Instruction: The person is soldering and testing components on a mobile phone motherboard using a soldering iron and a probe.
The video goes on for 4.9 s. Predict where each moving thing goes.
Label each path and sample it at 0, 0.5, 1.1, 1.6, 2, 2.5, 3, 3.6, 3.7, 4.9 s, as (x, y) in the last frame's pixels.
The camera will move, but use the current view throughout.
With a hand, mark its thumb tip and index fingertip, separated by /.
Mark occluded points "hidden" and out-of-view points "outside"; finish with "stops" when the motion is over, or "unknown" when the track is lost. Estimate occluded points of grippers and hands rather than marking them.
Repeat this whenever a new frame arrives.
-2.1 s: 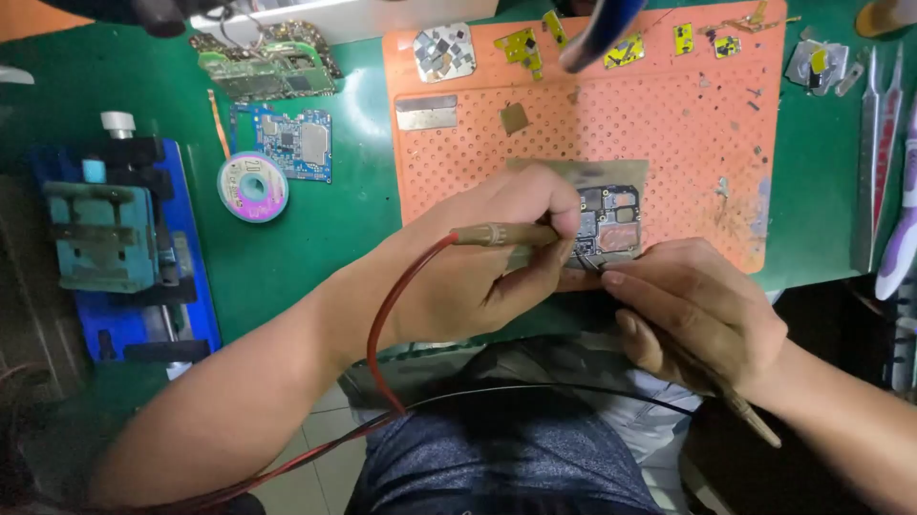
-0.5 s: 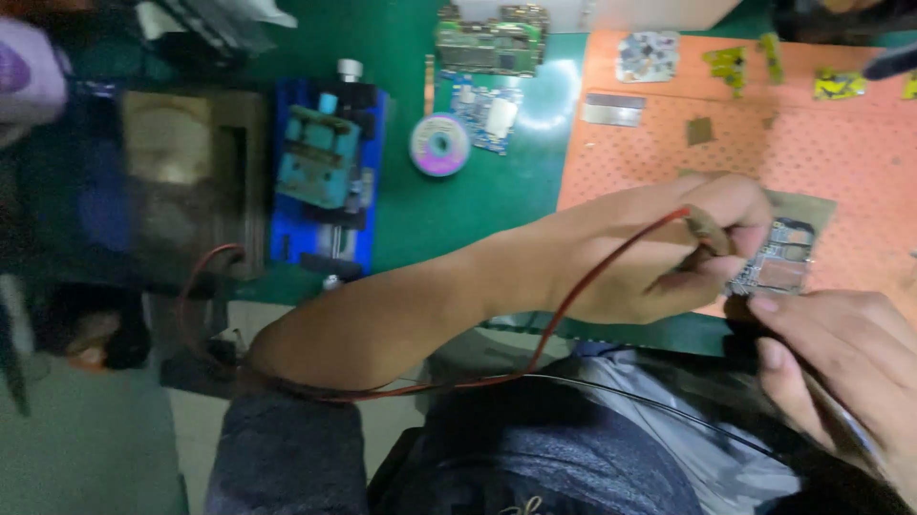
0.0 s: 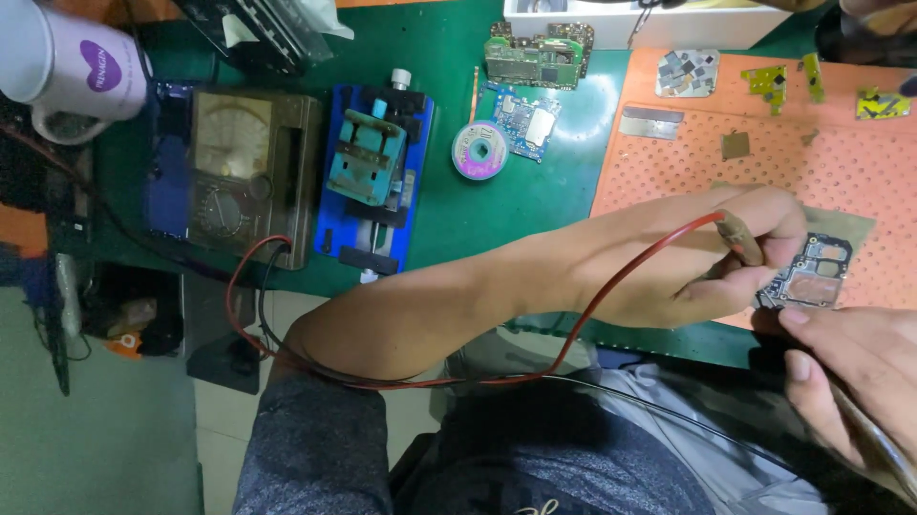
multimeter probe with red lead: (741, 239) (693, 239) (698, 240) (696, 244) (720, 240) (728, 239) (730, 240) (743, 240) (750, 242) (701, 243)
multimeter probe with black lead: (854, 412) (876, 431) (886, 430) (890, 440) (893, 432) (896, 419) (894, 417) (905, 424) (886, 413) (914, 432)
left hand: (749, 271)/(755, 273) (764, 274)/(772, 264) (759, 269)/(764, 266) (744, 268)/(764, 260) (765, 264)/(764, 264) (767, 259)/(766, 262) (754, 265)/(765, 263) (763, 266)/(763, 268) (765, 268)/(759, 271) (769, 271)/(769, 267)
right hand: (794, 364)/(788, 314) (818, 363)/(800, 319) (811, 363)/(804, 323) (808, 365)/(793, 323) (805, 366)/(800, 317) (816, 360)/(802, 318) (816, 357)/(805, 318) (823, 364)/(805, 319) (816, 368)/(799, 317) (840, 362)/(816, 323)

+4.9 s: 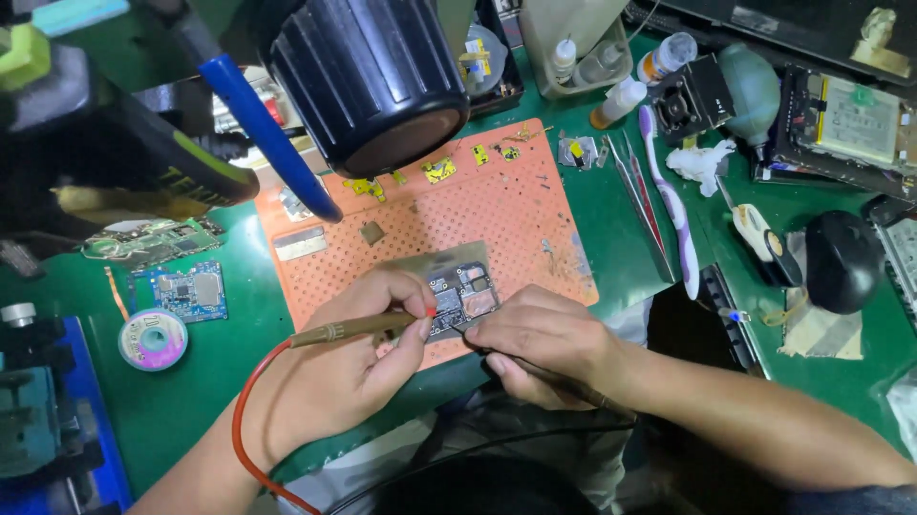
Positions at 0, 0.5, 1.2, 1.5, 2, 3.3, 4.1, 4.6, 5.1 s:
left hand: (419, 320)/(420, 316) (419, 322)/(421, 316) (413, 323)/(414, 320) (405, 320)/(404, 325) (401, 315)/(396, 322) (417, 333)/(430, 325) (423, 319)/(424, 315) (418, 320)/(422, 320) (409, 321)/(402, 319)
right hand: (493, 357)/(471, 336) (493, 357)/(471, 336) (498, 355)/(480, 333) (497, 357)/(478, 330) (494, 355)/(478, 328) (510, 361)/(489, 329) (491, 369)/(474, 338) (492, 369)/(478, 348) (495, 360)/(482, 336)

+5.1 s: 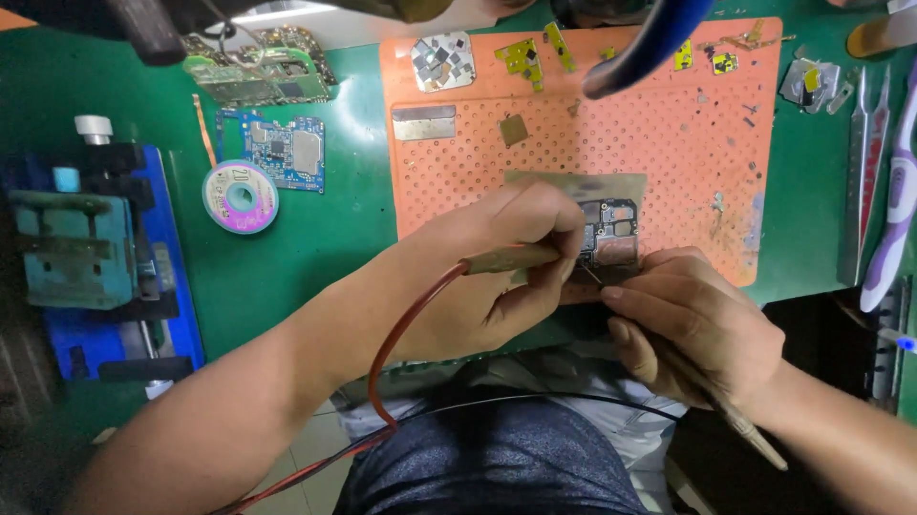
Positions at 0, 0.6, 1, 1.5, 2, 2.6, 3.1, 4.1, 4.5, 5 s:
multimeter probe with red lead: (516, 257) (524, 259) (528, 258) (532, 258) (532, 252) (532, 248) (521, 248) (492, 258) (505, 255) (481, 258)
multimeter probe with black lead: (691, 372) (682, 373) (682, 373) (683, 375) (678, 354) (679, 346) (671, 356) (717, 336) (665, 283) (671, 287)
left hand: (558, 268)/(562, 266) (553, 267)/(554, 264) (553, 264)/(556, 263) (558, 266)/(547, 266) (534, 274)/(550, 274) (532, 273)/(550, 273) (546, 283)/(548, 279) (570, 265)/(560, 261) (579, 256)/(578, 259) (550, 258)/(540, 277)
right hand: (619, 330)/(611, 299) (613, 332)/(606, 298) (611, 331)/(606, 298) (615, 329)/(607, 300) (625, 320)/(616, 284) (629, 318)/(619, 275) (604, 318)/(591, 286) (636, 316)/(636, 289) (602, 276)/(609, 255) (594, 262)/(619, 262)

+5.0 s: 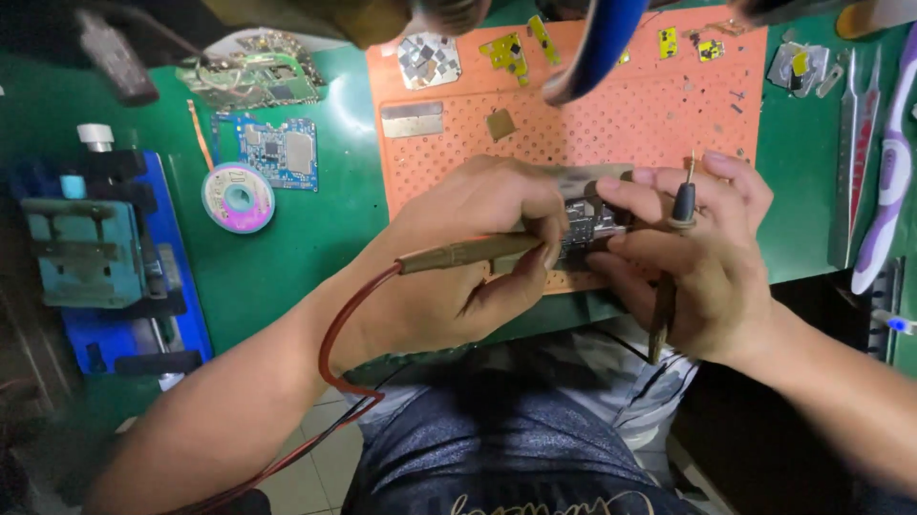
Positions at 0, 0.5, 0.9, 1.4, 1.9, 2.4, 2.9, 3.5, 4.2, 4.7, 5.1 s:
multimeter probe with red lead: (476, 249) (485, 230) (474, 219) (460, 202) (472, 211) (480, 235) (489, 246) (517, 228) (499, 228) (487, 235) (487, 240)
multimeter probe with black lead: (669, 272) (676, 264) (677, 267) (678, 268) (678, 270) (675, 269) (697, 298) (655, 332) (653, 329) (665, 338) (662, 339)
black phone motherboard: (587, 223) (586, 223) (581, 228) (581, 228) (585, 226) (592, 224) (599, 227) (601, 240) (605, 234) (604, 225) (597, 225)
left hand: (544, 247)/(534, 267) (545, 246)/(549, 243) (549, 241)/(552, 224) (550, 219)/(552, 205) (559, 218)/(561, 200) (557, 226)/(565, 212) (556, 230)/(549, 241) (557, 232)/(566, 238) (560, 233)/(565, 238) (543, 231)/(567, 237) (542, 231)/(562, 241)
right hand: (593, 248)/(617, 248) (593, 248)/(628, 242) (591, 252)/(628, 236) (591, 252)/(634, 234) (592, 254)/(634, 237) (596, 253)/(635, 237) (627, 301)/(636, 244) (624, 326)/(588, 273) (619, 316)/(588, 266) (628, 325)/(603, 285) (633, 320)/(614, 284)

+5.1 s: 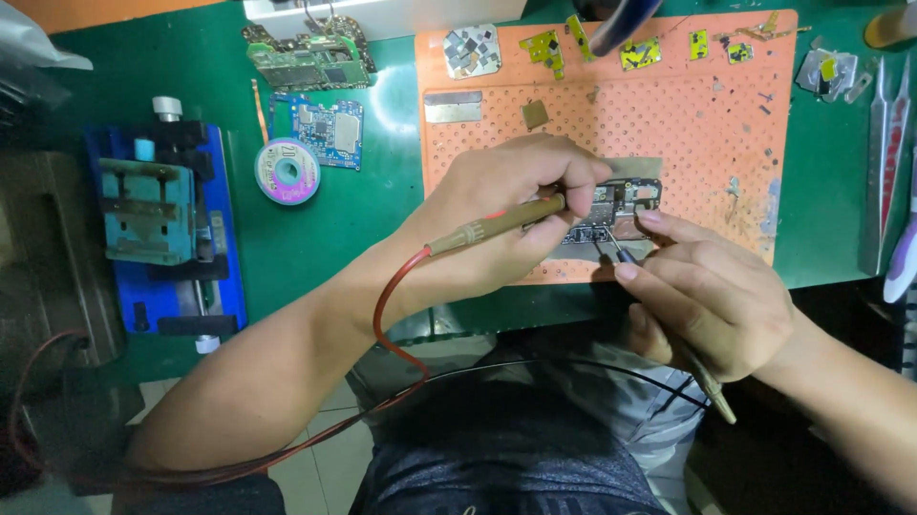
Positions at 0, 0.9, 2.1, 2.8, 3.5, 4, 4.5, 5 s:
multimeter probe with red lead: (502, 222) (499, 223) (503, 242) (504, 244) (504, 242) (514, 238) (507, 238) (465, 246)
multimeter probe with black lead: (671, 329) (646, 333) (635, 330) (634, 331) (637, 339) (646, 332) (651, 338) (640, 336)
left hand: (555, 216)/(574, 224) (546, 223)/(571, 208) (553, 235)/(575, 222) (547, 243)/(578, 222) (560, 225)/(575, 221) (538, 237)/(555, 242) (534, 234)/(551, 241) (556, 233)/(569, 230)
right hand: (643, 310)/(624, 275) (603, 300)/(613, 277) (599, 296)/(610, 275) (598, 296)/(612, 275) (601, 306)/(615, 279) (611, 293)/(619, 269) (613, 301)/(624, 277) (615, 320)/(610, 294)

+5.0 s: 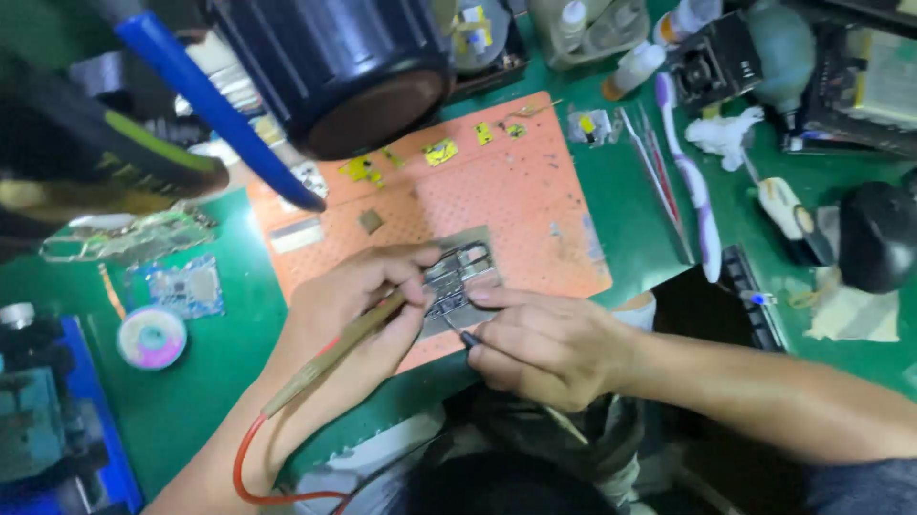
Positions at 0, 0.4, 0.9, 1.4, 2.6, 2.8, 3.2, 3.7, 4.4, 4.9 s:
multimeter probe with red lead: (341, 348) (342, 343) (345, 343) (353, 349) (364, 347) (363, 348) (368, 346) (376, 341) (376, 341) (383, 336)
left hand: (424, 308)/(433, 303) (424, 303)/(423, 307) (422, 302)/(424, 303) (417, 310)/(427, 298) (393, 316)/(406, 304) (394, 315)/(404, 307) (398, 313)/(406, 307) (408, 306)/(412, 302) (410, 337)/(408, 323) (409, 319)/(414, 314)
right hand: (494, 371)/(483, 350) (491, 363)/(486, 351) (488, 367)/(483, 346) (481, 361)/(494, 346) (472, 350)/(479, 331) (471, 348)/(478, 330) (471, 349)/(478, 329) (474, 350)/(480, 329) stops

